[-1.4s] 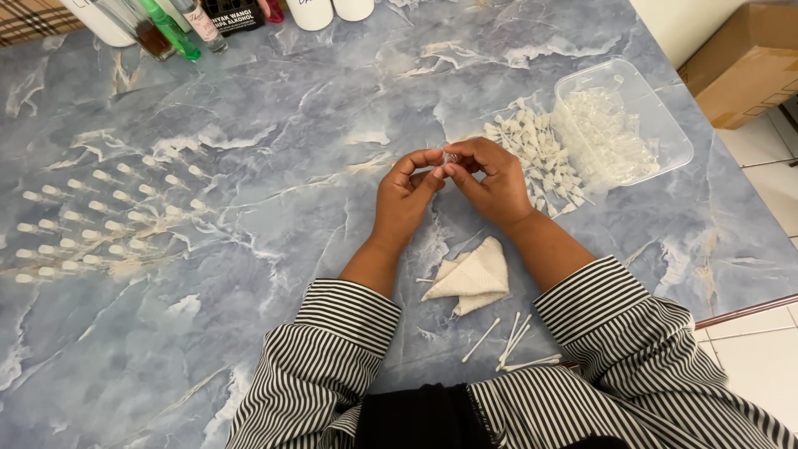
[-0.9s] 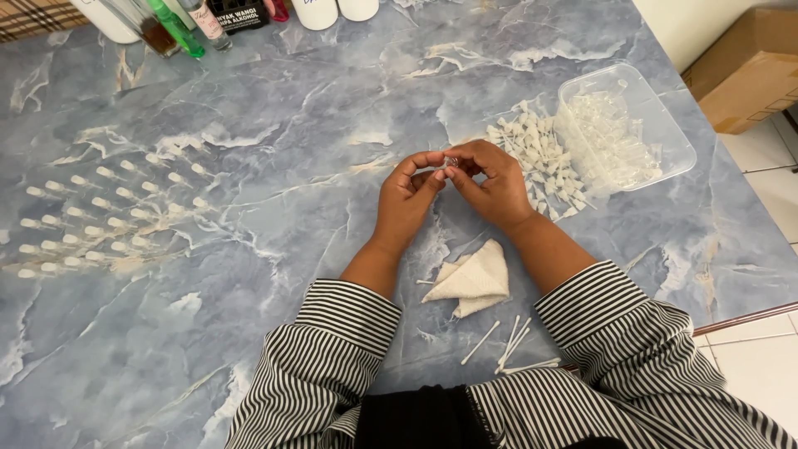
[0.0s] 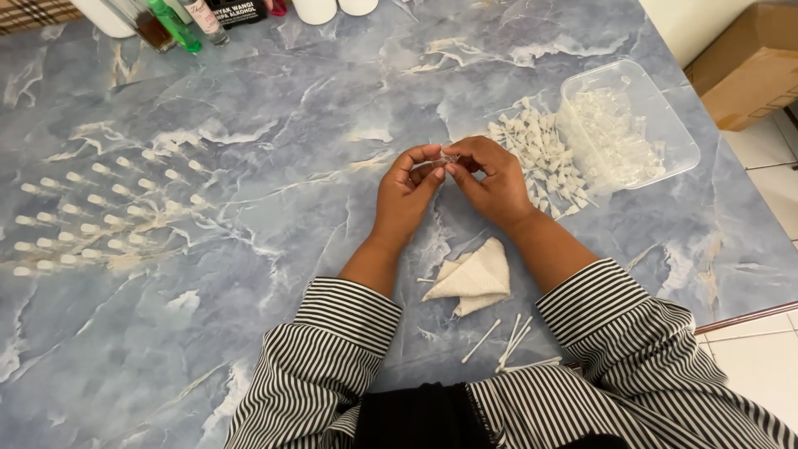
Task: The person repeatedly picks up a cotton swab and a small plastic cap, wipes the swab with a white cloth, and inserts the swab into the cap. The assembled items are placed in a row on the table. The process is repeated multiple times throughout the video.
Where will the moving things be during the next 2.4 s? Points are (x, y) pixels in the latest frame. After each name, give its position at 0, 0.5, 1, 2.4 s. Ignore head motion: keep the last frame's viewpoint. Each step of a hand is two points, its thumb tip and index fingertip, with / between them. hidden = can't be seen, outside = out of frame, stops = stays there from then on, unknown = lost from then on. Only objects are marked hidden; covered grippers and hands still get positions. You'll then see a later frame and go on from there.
right hand: (447, 163)/(445, 149) (449, 164)/(447, 150) (450, 164)/(448, 150) (454, 162)/(462, 148)

